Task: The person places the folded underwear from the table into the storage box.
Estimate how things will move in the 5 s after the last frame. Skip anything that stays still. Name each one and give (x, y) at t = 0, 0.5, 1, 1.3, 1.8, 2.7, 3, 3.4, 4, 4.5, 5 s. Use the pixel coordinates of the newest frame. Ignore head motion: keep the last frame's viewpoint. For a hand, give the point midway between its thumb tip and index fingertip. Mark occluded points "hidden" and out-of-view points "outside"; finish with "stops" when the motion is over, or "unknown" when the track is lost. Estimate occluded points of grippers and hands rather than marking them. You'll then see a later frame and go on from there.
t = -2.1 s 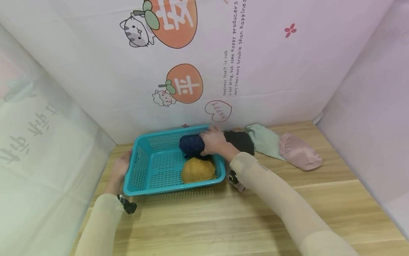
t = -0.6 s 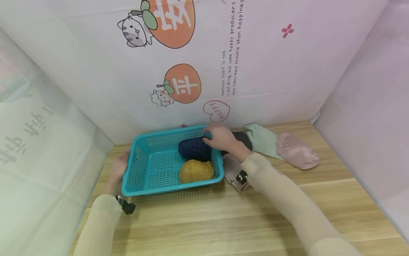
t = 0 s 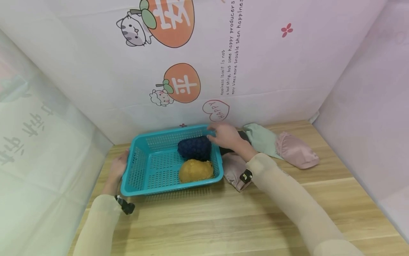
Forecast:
right hand: (211, 134) (214, 133) (220, 134) (223, 134) (228, 136) (237, 142) (239, 145) (242, 148) (246, 156) (247, 167) (243, 168)

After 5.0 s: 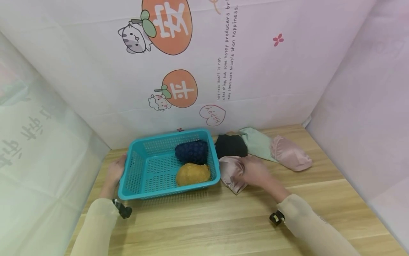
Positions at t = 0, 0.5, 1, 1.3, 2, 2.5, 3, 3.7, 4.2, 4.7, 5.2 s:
pale pink satin folded underwear: (233, 174) (232, 173) (231, 173) (231, 173) (231, 173) (232, 173) (232, 173) (234, 166) (236, 160) (236, 155) (233, 152)
right hand: (239, 170) (238, 173) (238, 175) (238, 178) (237, 177) (239, 176) (239, 177) (244, 171) (249, 167) (248, 164) (245, 159)

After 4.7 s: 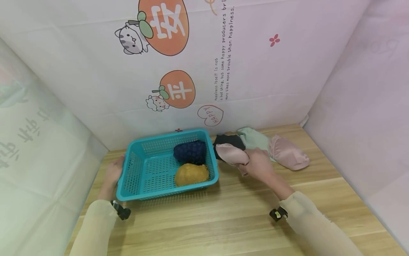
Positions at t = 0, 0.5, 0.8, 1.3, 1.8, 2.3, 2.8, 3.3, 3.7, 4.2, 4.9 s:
pale pink satin folded underwear: (234, 155) (231, 152) (227, 150) (220, 148) (211, 148) (202, 150) (195, 153) (183, 157) (173, 162) (167, 164) (159, 169)
right hand: (247, 163) (243, 158) (239, 157) (231, 154) (223, 153) (215, 155) (208, 158) (197, 161) (187, 165) (181, 167) (172, 170)

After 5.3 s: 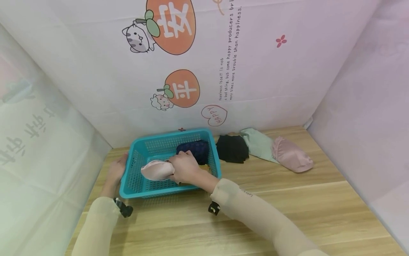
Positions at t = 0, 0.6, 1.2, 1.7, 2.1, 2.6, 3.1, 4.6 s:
pale pink satin folded underwear: (159, 171) (155, 174) (154, 178) (157, 178) (159, 178) stops
right hand: (172, 172) (167, 175) (164, 177) (165, 176) (169, 174) (175, 169) (181, 165) (197, 157)

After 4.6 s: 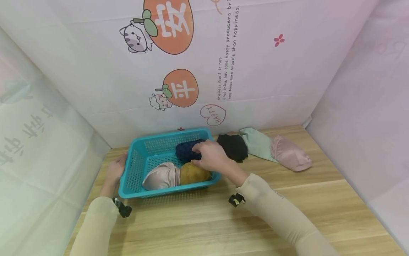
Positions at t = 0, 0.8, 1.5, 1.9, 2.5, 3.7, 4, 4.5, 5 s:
right hand: (196, 157) (206, 151) (216, 147) (222, 145) (231, 140) (241, 142) stops

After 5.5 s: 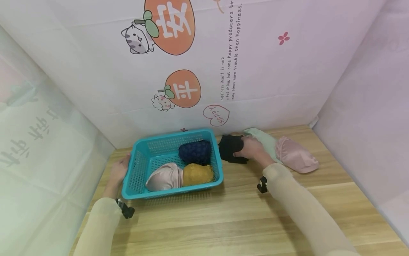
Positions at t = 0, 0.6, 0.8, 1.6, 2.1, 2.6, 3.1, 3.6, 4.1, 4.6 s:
black folded underwear: (233, 149) (232, 149) (232, 149) (231, 149) (233, 145) (234, 140) (232, 136) (231, 133) (229, 132) (225, 132)
right hand: (242, 146) (241, 150) (241, 151) (243, 153) (244, 149) (246, 146) (244, 141) (243, 138) (241, 137) (237, 137)

